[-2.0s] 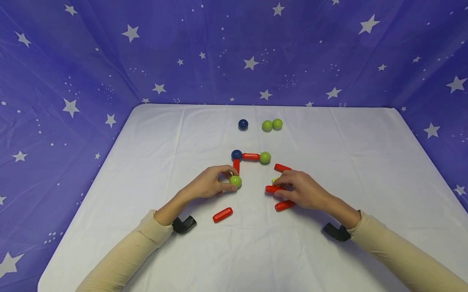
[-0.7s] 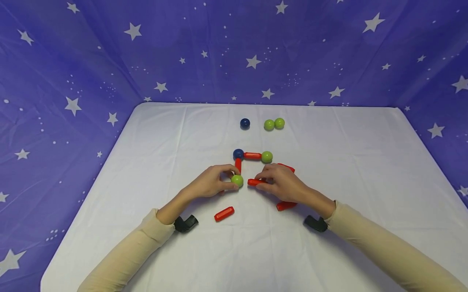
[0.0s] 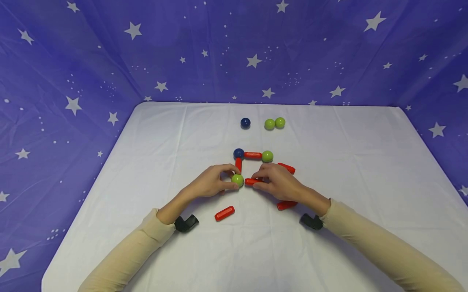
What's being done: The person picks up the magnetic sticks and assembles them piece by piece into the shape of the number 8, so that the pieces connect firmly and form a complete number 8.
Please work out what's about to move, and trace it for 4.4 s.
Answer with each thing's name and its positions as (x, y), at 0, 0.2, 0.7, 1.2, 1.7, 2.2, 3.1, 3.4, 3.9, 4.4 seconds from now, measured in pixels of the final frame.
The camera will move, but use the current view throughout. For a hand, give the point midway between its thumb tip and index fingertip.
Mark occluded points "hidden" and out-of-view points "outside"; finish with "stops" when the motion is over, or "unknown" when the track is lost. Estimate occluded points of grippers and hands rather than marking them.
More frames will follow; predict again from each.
right hand: (251, 186) (250, 185) (251, 184) (251, 185) (250, 184) (255, 177) (270, 127) (267, 122) stops

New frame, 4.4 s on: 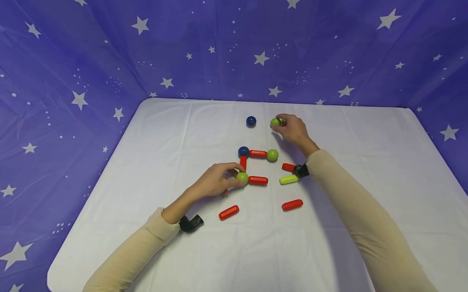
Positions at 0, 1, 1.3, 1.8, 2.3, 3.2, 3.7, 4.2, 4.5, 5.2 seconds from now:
green magnetic ball: (276, 123) (276, 124) (275, 127) (277, 137) (275, 159) (274, 179) stops
right hand: (275, 122) (276, 123) (276, 125) (277, 137) (276, 161) (274, 181) stops

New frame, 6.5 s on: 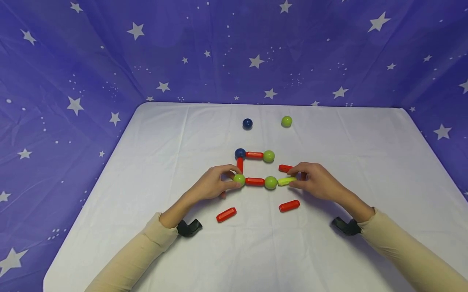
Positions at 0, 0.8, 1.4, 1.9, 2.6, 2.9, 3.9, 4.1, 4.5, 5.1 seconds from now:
yellow-green magnetic stick: (287, 181) (286, 182) (286, 176) (285, 175) (274, 166) (274, 167) (272, 170) stops
right hand: (288, 182) (284, 186) (284, 180) (282, 179) (270, 163) (270, 164) (271, 170) (270, 171) (268, 171) (266, 170)

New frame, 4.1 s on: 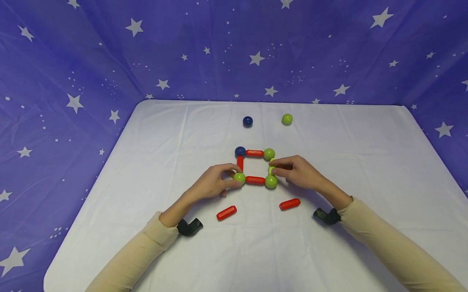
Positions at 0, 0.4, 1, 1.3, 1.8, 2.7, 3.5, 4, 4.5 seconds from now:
right hand: (270, 170) (268, 170) (267, 168) (267, 168) (267, 167) (269, 175) (269, 183) stops

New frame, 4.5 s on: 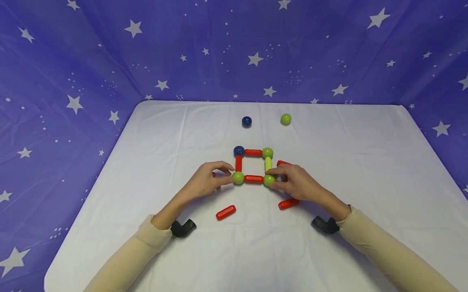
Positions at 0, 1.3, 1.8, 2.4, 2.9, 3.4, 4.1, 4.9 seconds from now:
red magnetic stick: (226, 213) (227, 212) (227, 195) (232, 191) (234, 192) (236, 193) stops
left hand: (233, 178) (227, 214) (226, 197) (229, 192) (232, 191) (236, 194) stops

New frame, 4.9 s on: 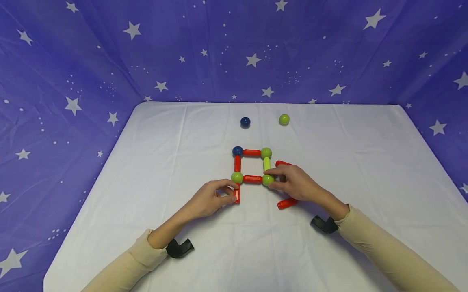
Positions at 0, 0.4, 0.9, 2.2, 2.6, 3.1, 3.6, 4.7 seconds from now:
dark blue magnetic ball: (245, 122) (245, 122) (245, 122) (242, 124) (241, 123) (239, 123) (237, 137) (233, 206)
left hand: (236, 196) (234, 188) (235, 142) (244, 121) (243, 121) (239, 121) (237, 135) (232, 207)

